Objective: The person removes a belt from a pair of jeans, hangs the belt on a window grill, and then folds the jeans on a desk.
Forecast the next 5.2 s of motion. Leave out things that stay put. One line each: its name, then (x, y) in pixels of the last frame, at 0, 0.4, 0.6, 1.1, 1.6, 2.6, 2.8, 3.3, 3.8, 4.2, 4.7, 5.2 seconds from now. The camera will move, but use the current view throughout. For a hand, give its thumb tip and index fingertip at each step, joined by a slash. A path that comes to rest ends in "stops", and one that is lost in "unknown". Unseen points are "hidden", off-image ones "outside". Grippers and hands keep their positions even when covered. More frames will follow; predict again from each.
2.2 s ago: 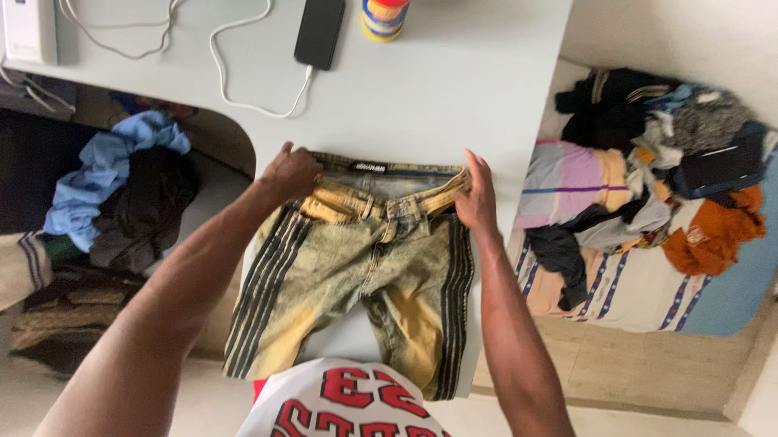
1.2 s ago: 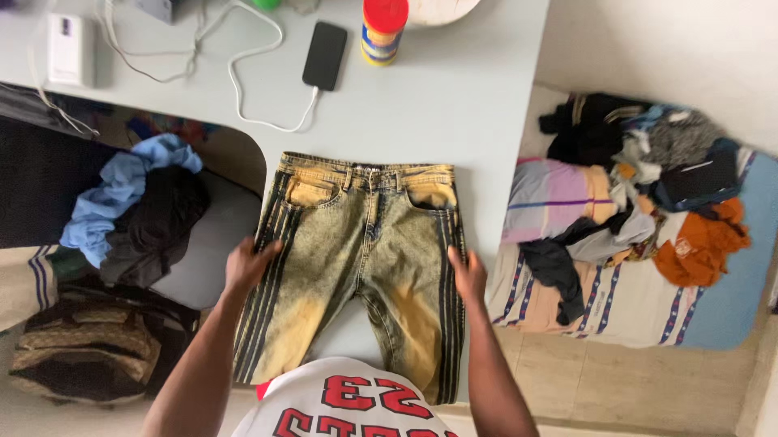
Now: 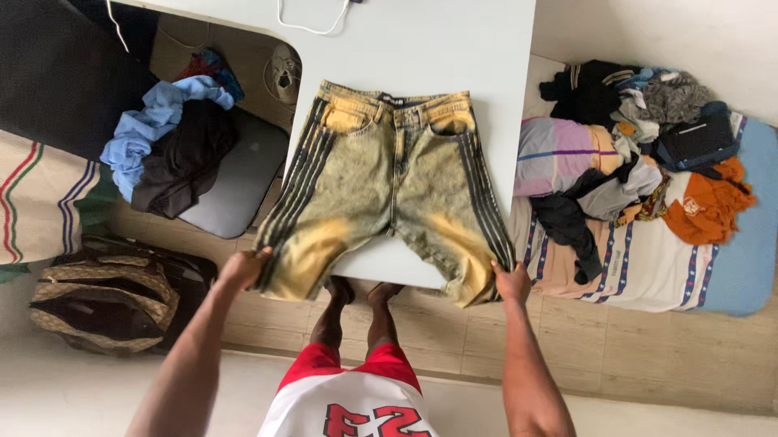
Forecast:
faded yellow-green jeans with black stripes: (394, 204) (395, 209) (393, 216) (394, 212) (392, 208) (423, 172) (470, 78) outside outside (592, 10) (536, 249) (423, 207)
left hand: (268, 250)/(263, 263) (282, 273)/(284, 283) (278, 272)/(279, 276) (290, 298)/(276, 305) (310, 217)/(304, 220) (306, 81)/(311, 93) outside outside unknown
right hand: (491, 257)/(513, 260) (361, 288)/(363, 287) (345, 284)/(342, 283) (371, 297)/(371, 303) (438, 220)/(438, 220) (563, 81)/(559, 73) outside outside unknown

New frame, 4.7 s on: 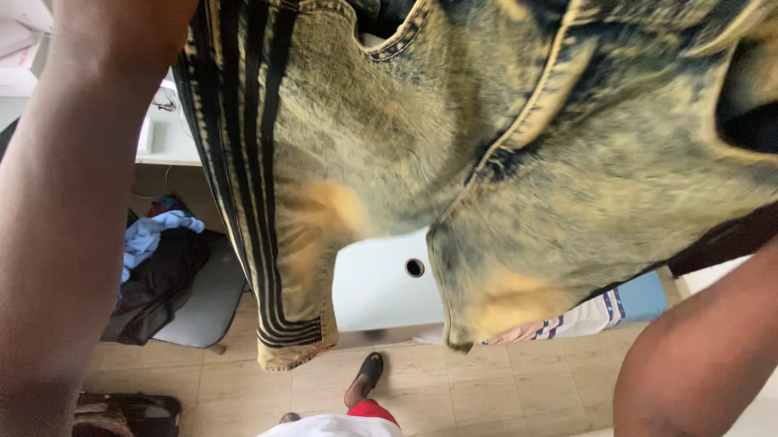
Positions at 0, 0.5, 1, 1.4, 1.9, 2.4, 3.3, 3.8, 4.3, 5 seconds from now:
faded yellow-green jeans with black stripes: (438, 188) (389, 190) (389, 130) (380, 133) (391, 140) (375, 159) (266, 186) (135, 271) (104, 281) (299, 307)
left hand: (188, 20)/(194, 19) (210, 2)/(215, 1) (275, 7)/(276, 8) (302, 13)/(301, 9) (340, 64)/(346, 76) (367, 95)/(359, 78) (116, 71)/(118, 61) unknown
right hand: (713, 34)/(733, 21) (666, 25)/(693, 18) (556, 5)/outside (479, 42)/(481, 42) (431, 68)/(427, 80) (394, 102)/(370, 88) (275, 120)/(262, 84) (101, 139)/(100, 95) (52, 161)/(53, 115) (407, 227)/(417, 164)

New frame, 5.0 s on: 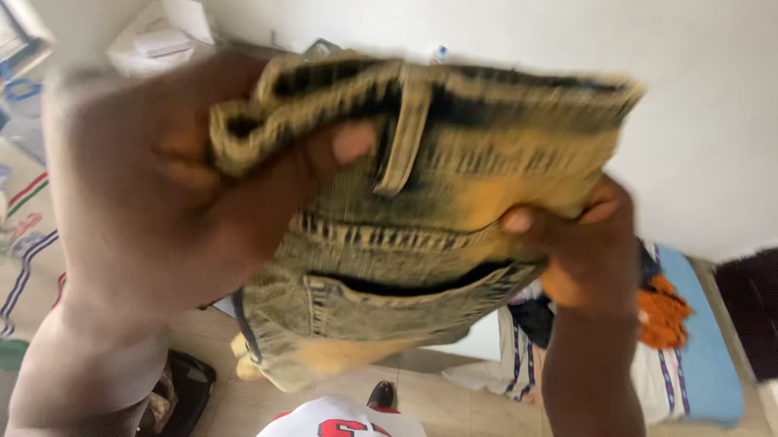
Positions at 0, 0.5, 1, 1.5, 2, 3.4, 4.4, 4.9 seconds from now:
faded yellow-green jeans with black stripes: (401, 261) (475, 200) (357, 192) (274, 238) (422, 258) (429, 187) (420, 226) (420, 228)
right hand: (507, 211)/(519, 166) (603, 60)/(627, 24) (415, 85)/(423, 43) (339, 183)/(343, 143) (494, 242)/(494, 210) (449, 139)/(454, 138) (437, 283)/(449, 285) (436, 305)/(445, 305)

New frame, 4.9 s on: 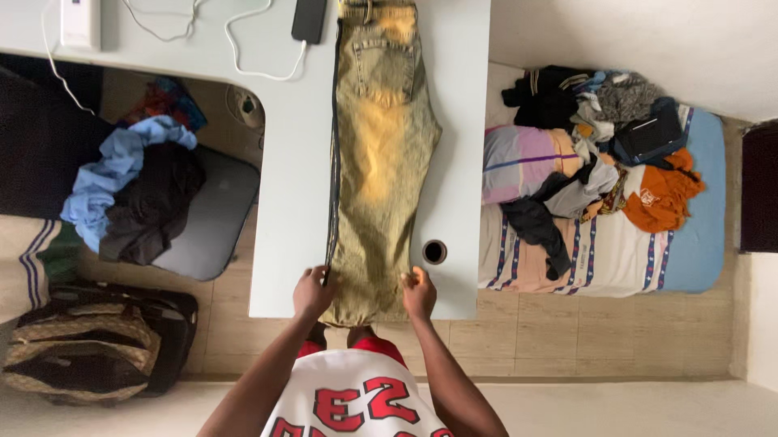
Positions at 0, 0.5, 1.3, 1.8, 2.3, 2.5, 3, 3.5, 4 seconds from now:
faded yellow-green jeans with black stripes: (379, 170) (376, 180) (378, 188) (380, 181) (378, 172) (377, 174) (379, 173) (376, 173) (376, 166)
left hand: (336, 278)/(327, 273) (330, 285)/(324, 279) (339, 261)/(328, 260) (339, 172)/(340, 181) (342, 117)/(342, 130) (334, 117)/(339, 126) (347, 91)/(342, 109) (339, 95)/(333, 107) (338, 237)/(324, 240)
right hand: (401, 274)/(412, 272) (404, 282)/(407, 279) (400, 261)/(401, 262) (421, 173)/(420, 176) (441, 129)/(436, 133) (445, 131)/(444, 131) (443, 136)/(443, 118) (449, 133)/(449, 125) (400, 225)/(410, 234)

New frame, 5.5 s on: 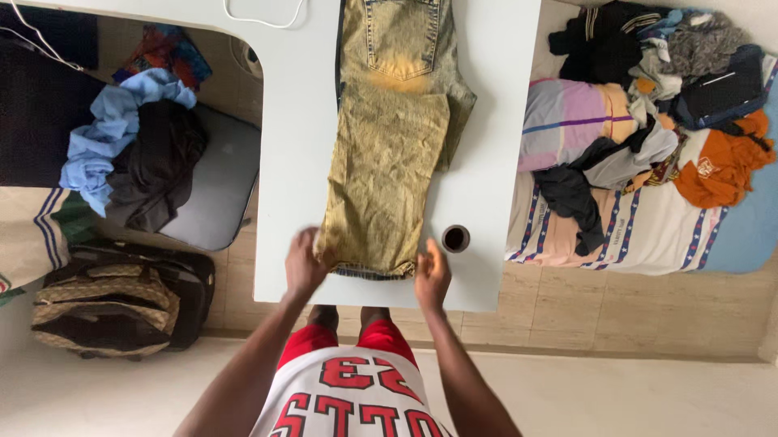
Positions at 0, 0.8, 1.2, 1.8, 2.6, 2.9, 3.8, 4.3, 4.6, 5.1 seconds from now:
faded yellow-green jeans with black stripes: (391, 140) (390, 150) (388, 148) (384, 147) (389, 150) (386, 152) (388, 155) (389, 153) (390, 152) (389, 146)
left hand: (337, 248)/(323, 228) (308, 282)/(312, 273) (324, 279)/(314, 269) (331, 122)/(314, 95) (326, 280)/(318, 264) (317, 289)/(312, 279) (333, 284)/(329, 280) (337, 264)/(331, 275) (335, 258)/(326, 256) (346, 215)/(343, 222)
right hand: (420, 256)/(428, 240) (417, 293)/(411, 285) (408, 282)/(422, 275) (465, 154)/(471, 143) (415, 282)/(417, 278) (427, 290)/(431, 286) (426, 285)/(426, 286) (412, 274)/(420, 277) (414, 271)/(426, 268) (427, 218)/(429, 228)

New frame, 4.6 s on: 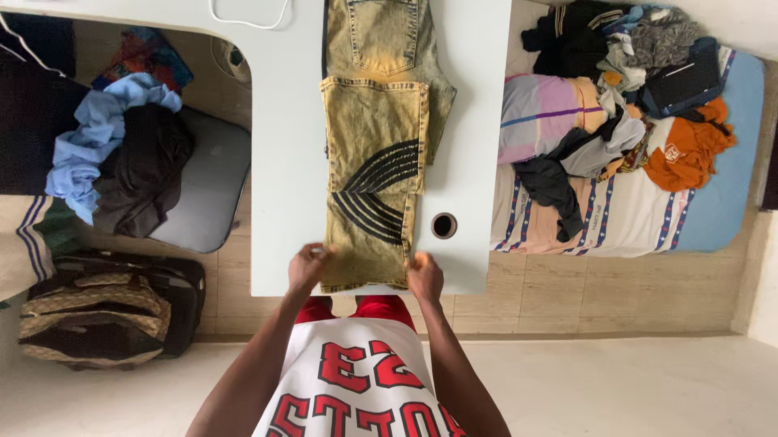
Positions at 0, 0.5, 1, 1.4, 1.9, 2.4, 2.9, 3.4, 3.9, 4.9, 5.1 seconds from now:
faded yellow-green jeans with black stripes: (377, 146) (376, 140) (375, 116) (386, 80) (388, 88) (386, 84) (390, 91) (389, 118) (384, 143) (385, 180) (384, 167)
left hand: (330, 249)/(320, 249) (337, 208)/(335, 214) (335, 170)/(339, 164) (338, 118)/(345, 112) (351, 209)/(345, 211) (358, 73)/(338, 79) (337, 162)/(338, 158) (352, 237)/(335, 232) (342, 291)/(341, 292) (344, 340)/(334, 320) (372, 296)/(367, 275)
right hand: (406, 258)/(416, 255) (415, 208)/(418, 217) (409, 164)/(421, 166) (419, 109)/(433, 111) (416, 190)/(433, 184) (422, 70)/(445, 61) (437, 179)/(439, 176) (416, 232)/(432, 225) (405, 284)/(405, 270) (409, 329)/(421, 321) (396, 295)/(403, 275)

